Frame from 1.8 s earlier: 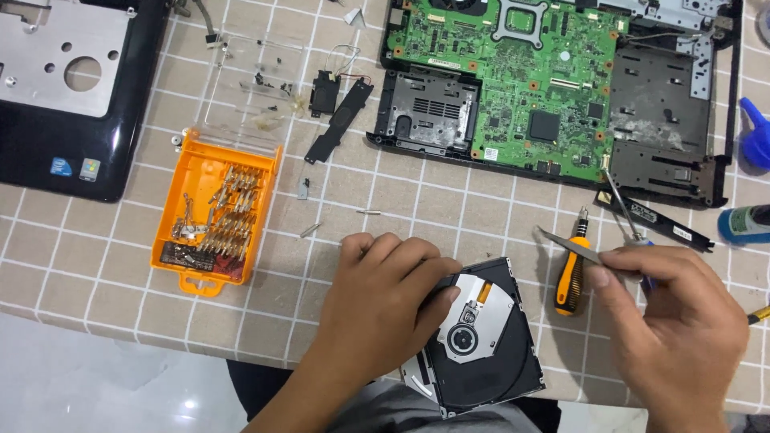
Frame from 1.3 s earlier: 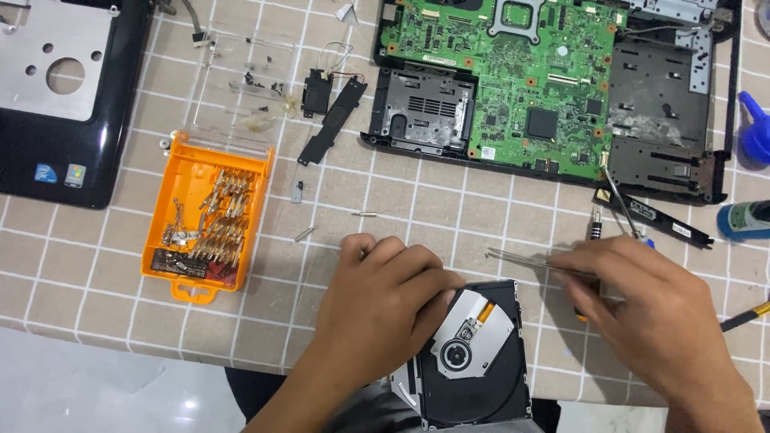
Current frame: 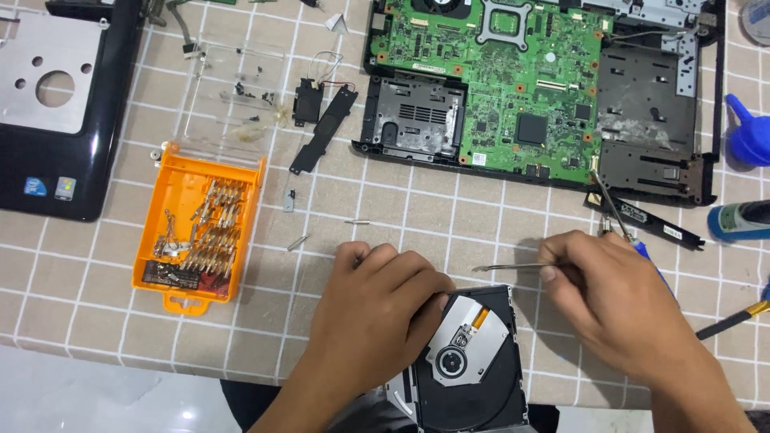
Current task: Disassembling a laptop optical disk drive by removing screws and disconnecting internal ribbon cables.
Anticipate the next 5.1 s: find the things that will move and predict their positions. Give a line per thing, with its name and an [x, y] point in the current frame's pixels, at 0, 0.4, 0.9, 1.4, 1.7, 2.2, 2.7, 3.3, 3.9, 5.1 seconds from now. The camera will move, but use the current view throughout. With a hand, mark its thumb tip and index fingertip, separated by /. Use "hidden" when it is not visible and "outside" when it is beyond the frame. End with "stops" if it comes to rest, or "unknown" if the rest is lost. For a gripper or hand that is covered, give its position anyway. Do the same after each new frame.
laptop optical disk drive: [462, 360] [461, 360] [459, 362] [459, 363] [459, 364] [459, 364] [458, 363] [459, 364] [461, 363] [484, 329]
curved metal tweezers: [527, 266] [512, 286] [509, 289] [511, 289] [511, 288] [509, 293] [507, 302] [503, 305] [507, 321] [561, 258]
left hand: [445, 293]/[445, 292] [443, 294]/[444, 290] [437, 299]/[448, 300] [436, 298]/[446, 303] [440, 298]/[449, 300] [441, 297]/[444, 296] [439, 297]/[443, 296] [441, 297]/[442, 297] [441, 296]/[445, 296] [424, 295]/[436, 270]
right hand: [549, 272]/[549, 270] [534, 296]/[537, 305] [530, 299]/[532, 305] [531, 296]/[533, 300] [528, 296]/[529, 297] [546, 304]/[548, 302] [525, 302]/[536, 317] [525, 299]/[531, 317] [510, 326]/[525, 335] [590, 278]/[605, 239]

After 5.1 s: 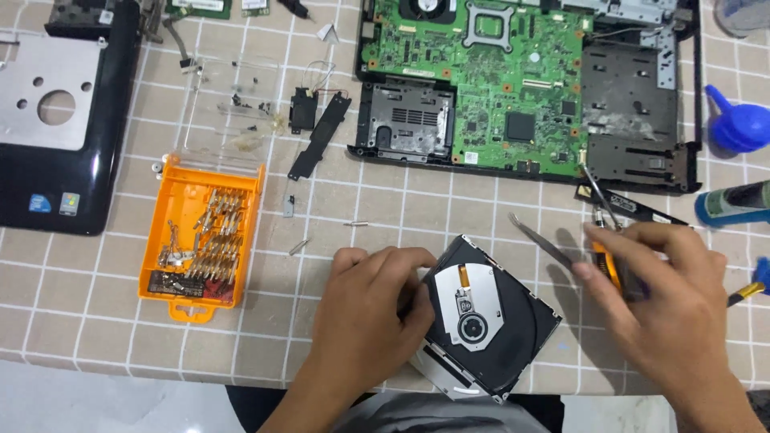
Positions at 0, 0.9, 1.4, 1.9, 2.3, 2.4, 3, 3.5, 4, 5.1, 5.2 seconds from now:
laptop optical disk drive: [481, 322] [469, 327] [457, 314] [454, 310] [456, 311] [456, 311] [459, 311] [465, 314] stops
curved metal tweezers: [553, 250] [529, 230] [529, 230] [529, 230] [529, 230] [529, 230] [529, 230] hidden hidden hidden hidden
orange and black screwdriver: [606, 262] [527, 270] [500, 267] [500, 269] [498, 266] [499, 267] [497, 264] [476, 230] [456, 221] [470, 230] [469, 231]
right hand: [582, 268]/[595, 230] [531, 276]/[572, 235] [506, 278]/[544, 236] [503, 281]/[545, 238] [500, 279]/[538, 235] [501, 278]/[540, 232] [497, 277]/[534, 232] [478, 242]/[488, 172] [456, 232]/[451, 158] [471, 244]/[471, 174] [470, 246]/[471, 177]

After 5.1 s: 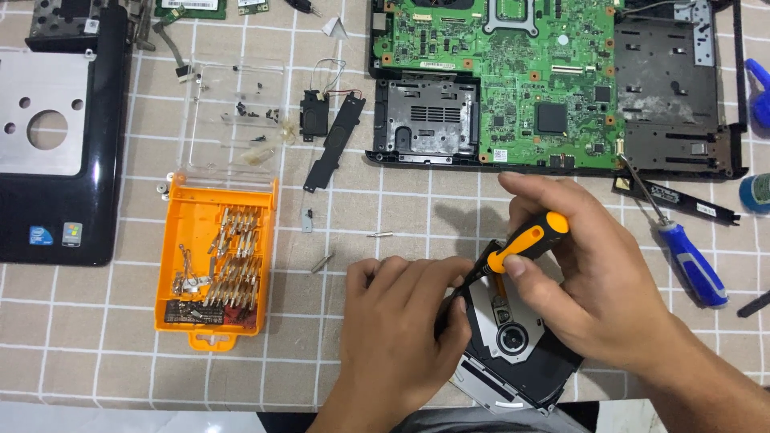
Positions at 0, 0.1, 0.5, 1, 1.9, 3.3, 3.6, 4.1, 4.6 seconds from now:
orange and black screwdriver: [521, 247] [521, 248] [521, 252] [529, 264] [528, 273] [539, 267] [540, 267] [559, 283] [559, 289]
left hand: [456, 298]/[468, 268] [456, 298]/[468, 268] [455, 300]/[468, 270] [458, 298]/[468, 271] [457, 299]/[467, 270] [458, 301]/[468, 276] [455, 300]/[468, 295] [485, 303]/[465, 281] [470, 290]/[464, 292]
right hand: [514, 257]/[511, 179] [514, 259]/[512, 183] [511, 264]/[511, 191] [520, 276]/[523, 208] [519, 285]/[524, 219] [532, 277]/[544, 210] [531, 280]/[544, 212] [551, 296]/[583, 238] [555, 302]/[583, 248]

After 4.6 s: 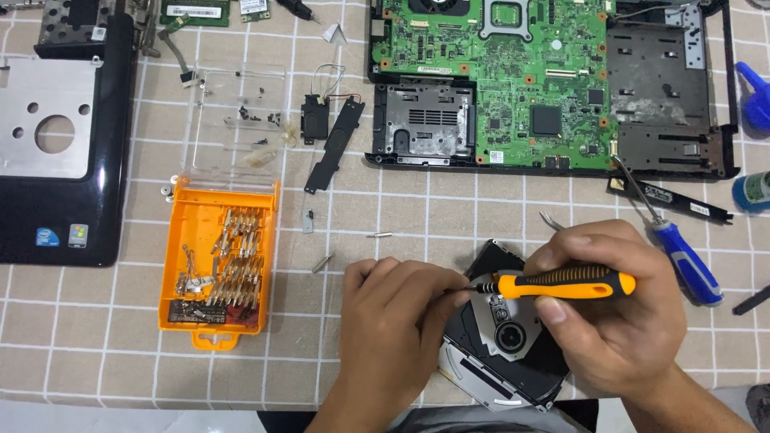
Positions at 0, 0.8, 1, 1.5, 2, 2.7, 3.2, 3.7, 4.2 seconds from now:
orange and black screwdriver: [553, 284] [552, 277] [550, 277] [549, 278] [550, 277] [588, 246] [561, 233] [551, 237] [548, 238]
left hand: [467, 287]/[461, 288] [458, 296]/[452, 290] [457, 295]/[450, 291] [459, 297]/[452, 292] [463, 298]/[451, 288] [463, 294]/[444, 269] [457, 293]/[454, 263] stops
right hand: [549, 297]/[576, 244] [560, 291]/[583, 258] [558, 291]/[580, 258] [558, 291]/[578, 259] [559, 290]/[581, 258] [597, 257]/[649, 214] [564, 242]/[605, 193] [551, 247]/[580, 198] [546, 246]/[572, 198]

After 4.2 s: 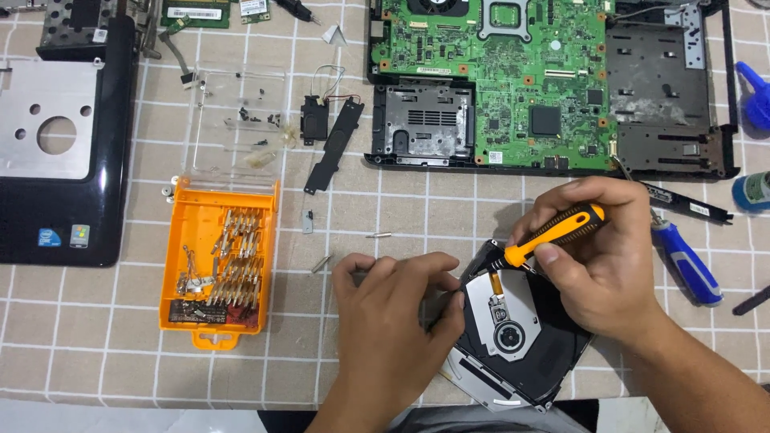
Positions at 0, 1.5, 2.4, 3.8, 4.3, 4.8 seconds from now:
orange and black screwdriver: [545, 238] [547, 243] [536, 282] [533, 282] [527, 287] [511, 287]
right hand: [543, 245]/[569, 198] [545, 251]/[571, 209] [532, 298]/[567, 270] [527, 297]/[553, 269] [523, 297]/[547, 283] [512, 303]/[530, 283]

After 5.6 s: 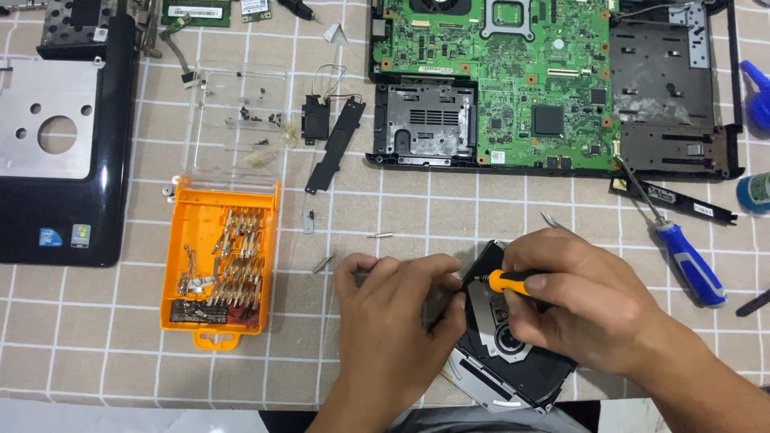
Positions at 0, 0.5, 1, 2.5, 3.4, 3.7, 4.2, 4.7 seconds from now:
orange and black screwdriver: [515, 283] [521, 291] [528, 291] [529, 293] [529, 290] stops
right hand: [508, 300]/[534, 279] [516, 321]/[540, 305] [520, 307]/[516, 269] [518, 303]/[520, 272] [515, 309]/[543, 300] [521, 309]/[561, 303] [522, 303]/[566, 302] [523, 306]/[572, 296]

